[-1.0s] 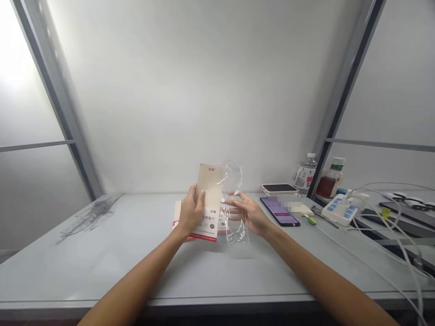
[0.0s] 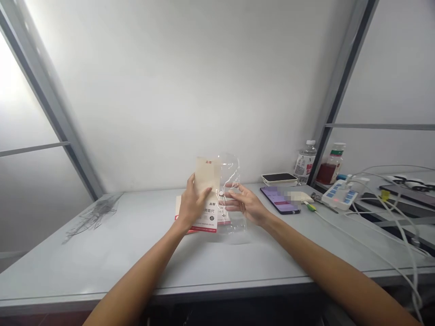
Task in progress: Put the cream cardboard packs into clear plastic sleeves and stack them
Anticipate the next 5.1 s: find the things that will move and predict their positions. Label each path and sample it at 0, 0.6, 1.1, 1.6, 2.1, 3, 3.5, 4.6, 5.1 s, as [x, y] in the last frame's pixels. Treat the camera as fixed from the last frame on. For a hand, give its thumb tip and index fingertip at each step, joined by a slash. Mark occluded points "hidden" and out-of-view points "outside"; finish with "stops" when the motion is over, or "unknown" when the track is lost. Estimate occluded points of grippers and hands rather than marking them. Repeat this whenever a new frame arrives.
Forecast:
cream cardboard pack with red edge: [207, 195] [207, 196] [210, 196] [218, 203] [227, 195] [222, 196] [220, 198] [222, 220] [222, 220]
clear plastic sleeve: [230, 194] [231, 196] [226, 197] [225, 200] [229, 193] [223, 194] [220, 195] [217, 208] [217, 208]
clear plastic sleeve: hidden hidden hidden hidden hidden hidden hidden [256, 209] [248, 198]
left hand: [210, 188]/[198, 173] [206, 185]/[198, 176] [205, 185]/[202, 177] [214, 192]/[216, 192] [219, 198]/[220, 201] [217, 194]/[219, 201] [216, 195]/[217, 203] [191, 208]/[180, 210] [187, 214]/[177, 210]
right hand: [230, 191]/[227, 186] [227, 194]/[226, 187] [225, 198]/[223, 190] [228, 197]/[226, 189] [232, 191]/[229, 186] [226, 199]/[222, 199] [223, 203]/[220, 201] [244, 196]/[250, 194] unknown

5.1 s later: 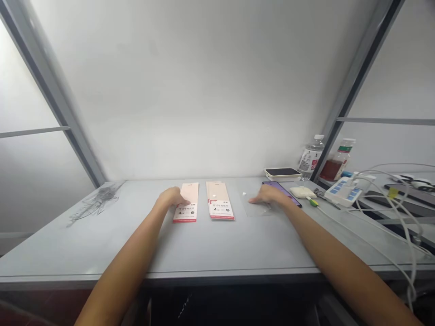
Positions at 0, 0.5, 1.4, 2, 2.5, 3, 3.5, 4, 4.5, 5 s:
cream cardboard pack with red edge: [187, 202] [190, 199] [224, 190] [218, 186] [217, 184] [214, 181] [214, 182] [213, 182] [213, 180] [217, 184]
clear plastic sleeve: [252, 190] [245, 177] [242, 183] [245, 175] [245, 183] [239, 183] [235, 184] [234, 185] [232, 184] [228, 186]
left hand: [190, 203]/[180, 199] [195, 201]/[186, 196] [217, 187]/[219, 181] [212, 179]/[213, 176] [209, 177]/[211, 175] [206, 174]/[207, 172] [205, 175]/[206, 172] [205, 175]/[205, 172] [204, 174]/[204, 170] [210, 176]/[211, 174]

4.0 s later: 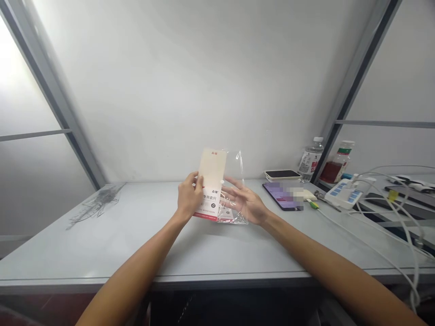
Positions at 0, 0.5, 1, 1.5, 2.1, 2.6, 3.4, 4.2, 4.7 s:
cream cardboard pack with red edge: [211, 185] [211, 183] [215, 187] [223, 189] [227, 189] [229, 189] [225, 192] [219, 203] [220, 203]
clear plastic sleeve: [232, 187] [230, 186] [226, 189] [230, 189] [227, 186] [228, 187] [225, 190] [219, 202] [220, 202]
left hand: [203, 177]/[204, 174] [202, 176]/[203, 172] [208, 179]/[209, 176] [220, 191]/[218, 183] [219, 188]/[221, 192] [207, 174]/[218, 186] [221, 189]/[221, 195] [213, 193]/[208, 193] [218, 197]/[208, 208]
right hand: [233, 188]/[224, 177] [231, 189]/[223, 179] [227, 190]/[219, 186] [234, 186]/[227, 187] [232, 189]/[225, 193] [231, 189]/[225, 198] [226, 197]/[224, 204] [228, 200]/[230, 198] [225, 201]/[229, 209]

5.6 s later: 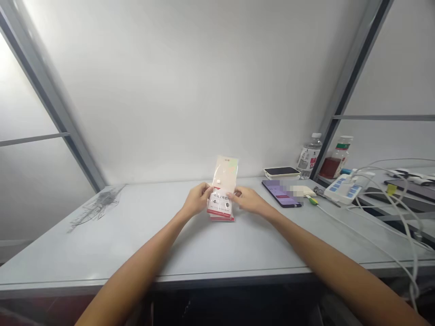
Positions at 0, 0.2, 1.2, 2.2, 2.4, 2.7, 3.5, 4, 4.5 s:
cream cardboard pack with red edge: [223, 186] [225, 183] [223, 192] [222, 194] [222, 189] [223, 183] [227, 178] [222, 184] [188, 199]
clear plastic sleeve: [223, 185] [225, 182] [223, 191] [223, 193] [223, 188] [224, 181] [228, 175] [228, 182] [247, 196]
left hand: [213, 188]/[212, 196] [214, 187]/[212, 185] [216, 195]/[219, 200] [215, 196]/[220, 195] [212, 190]/[217, 194] [214, 185]/[211, 179] [210, 182]/[211, 180] [211, 182]/[211, 188] [181, 198]/[181, 198]
right hand: [227, 194]/[230, 196] [227, 190]/[227, 187] [227, 201]/[220, 199] [226, 200]/[219, 202] [226, 198]/[220, 198] [229, 192]/[222, 186] [235, 186]/[233, 179] [233, 182]/[230, 188] [251, 190]/[251, 192]

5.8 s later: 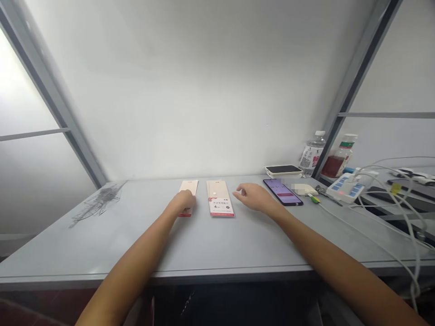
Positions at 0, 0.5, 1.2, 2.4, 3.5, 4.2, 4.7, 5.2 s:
cream cardboard pack with red edge: [220, 198] [220, 198] [232, 184] [228, 195] [228, 186] [229, 188] [217, 184] [194, 192]
clear plastic sleeve: [220, 197] [220, 197] [231, 183] [227, 194] [226, 185] [229, 187] [236, 183] [256, 184]
left hand: [197, 202]/[193, 202] [215, 202]/[208, 205] [218, 192]/[219, 195] [220, 196]/[214, 206] [213, 189]/[211, 179] [217, 183]/[219, 189] [208, 180]/[205, 188] [188, 185]/[185, 190]
right hand: [235, 193]/[238, 193] [232, 194]/[234, 198] [229, 187]/[226, 189] [230, 204]/[229, 208] [229, 197]/[226, 200] [232, 183]/[232, 193] [236, 178]/[237, 183] [253, 177]/[253, 180]

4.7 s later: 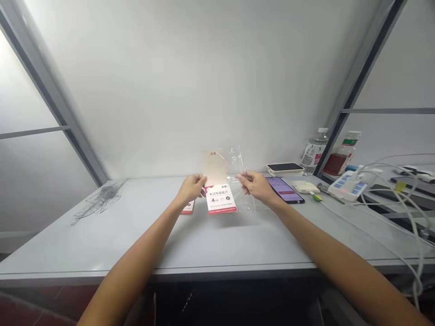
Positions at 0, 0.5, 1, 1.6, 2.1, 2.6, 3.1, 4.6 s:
cream cardboard pack with red edge: [218, 182] [195, 190] [187, 195] stops
clear plastic sleeve: [237, 180] [257, 182] [260, 194] [258, 197] hidden hidden hidden hidden
cream cardboard pack in clear sleeve: [215, 199] [215, 199] [215, 199] [215, 199] [218, 194] [222, 188] [230, 175] [221, 185]
left hand: [209, 177]/[206, 186] [189, 183]/[186, 188] [182, 191]/[179, 193] [214, 203]/[209, 204] [214, 208]/[209, 208] [210, 190]/[211, 195] [222, 191]/[219, 196] [213, 186]/[215, 185]
right hand: [237, 175]/[238, 181] [254, 175]/[254, 178] [257, 187]/[262, 185] [244, 178]/[245, 178] [231, 187]/[233, 193] [233, 185]/[239, 195] [232, 182]/[230, 185] [226, 195]/[220, 198]

